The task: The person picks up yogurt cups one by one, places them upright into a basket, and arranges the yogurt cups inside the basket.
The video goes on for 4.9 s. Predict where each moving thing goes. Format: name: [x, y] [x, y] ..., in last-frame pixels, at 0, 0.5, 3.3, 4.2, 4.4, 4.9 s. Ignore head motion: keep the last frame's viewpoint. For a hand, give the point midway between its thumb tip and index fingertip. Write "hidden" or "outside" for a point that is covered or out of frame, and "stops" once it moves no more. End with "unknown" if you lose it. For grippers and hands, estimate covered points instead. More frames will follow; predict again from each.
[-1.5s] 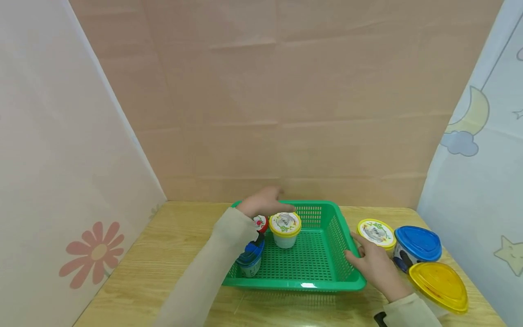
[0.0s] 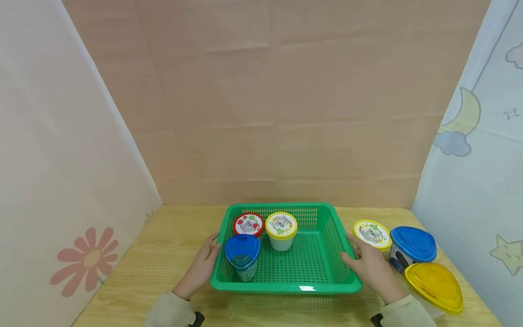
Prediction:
yogurt cup with yellow triangular lid: [431, 291] [431, 291] [426, 290] [406, 255] [396, 245] [357, 225]
right hand: [349, 247] [349, 246] [443, 283] [415, 241] [401, 233] [361, 214]

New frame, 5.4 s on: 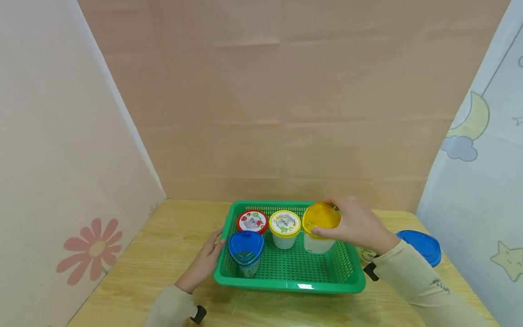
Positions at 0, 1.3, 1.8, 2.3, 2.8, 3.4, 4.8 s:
yogurt cup with yellow triangular lid: [320, 226] [283, 252] stops
right hand: [321, 222] [283, 247] [281, 249] [280, 250] [282, 252] [285, 254] [372, 233]

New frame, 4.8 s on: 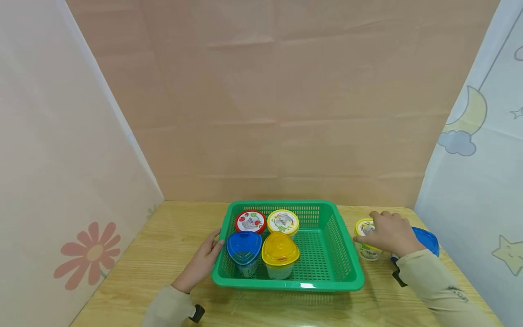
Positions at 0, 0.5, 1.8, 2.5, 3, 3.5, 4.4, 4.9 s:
round yogurt cup with yellow-rimmed white lid: [372, 238] [371, 237] [362, 229] [362, 220] [361, 212] [359, 205] [331, 202] [320, 210]
right hand: [370, 230] [378, 235] [370, 231] [370, 222] [371, 212] [369, 202] [339, 204] [326, 213]

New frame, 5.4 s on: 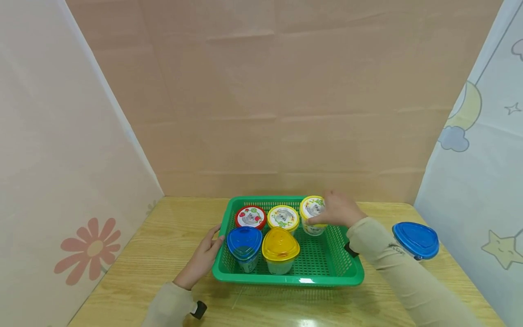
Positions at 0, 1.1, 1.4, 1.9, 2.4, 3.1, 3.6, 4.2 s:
right hand: [321, 214] [319, 226] [318, 227] [317, 226] [318, 226] [342, 201] [388, 209] [423, 230]

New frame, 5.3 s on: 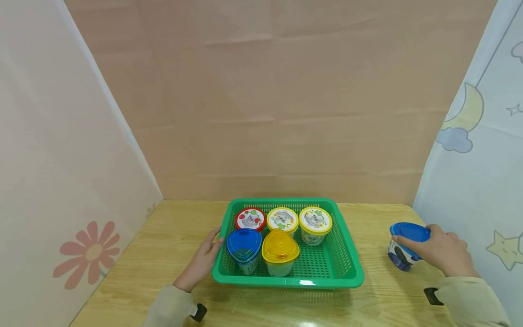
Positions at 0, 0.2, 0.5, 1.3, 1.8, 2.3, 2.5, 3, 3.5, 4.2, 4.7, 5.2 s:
cookie yogurt cup with blue triangular lid: [408, 244] [405, 242] [398, 239] [390, 235] [385, 232] [382, 229] [380, 228] [374, 224] [361, 217] [332, 237] [326, 244] [324, 249]
right hand: [425, 236] [422, 233] [415, 229] [405, 224] [399, 222] [394, 220] [391, 219] [382, 215] [368, 210] [335, 234] [326, 242] [323, 247]

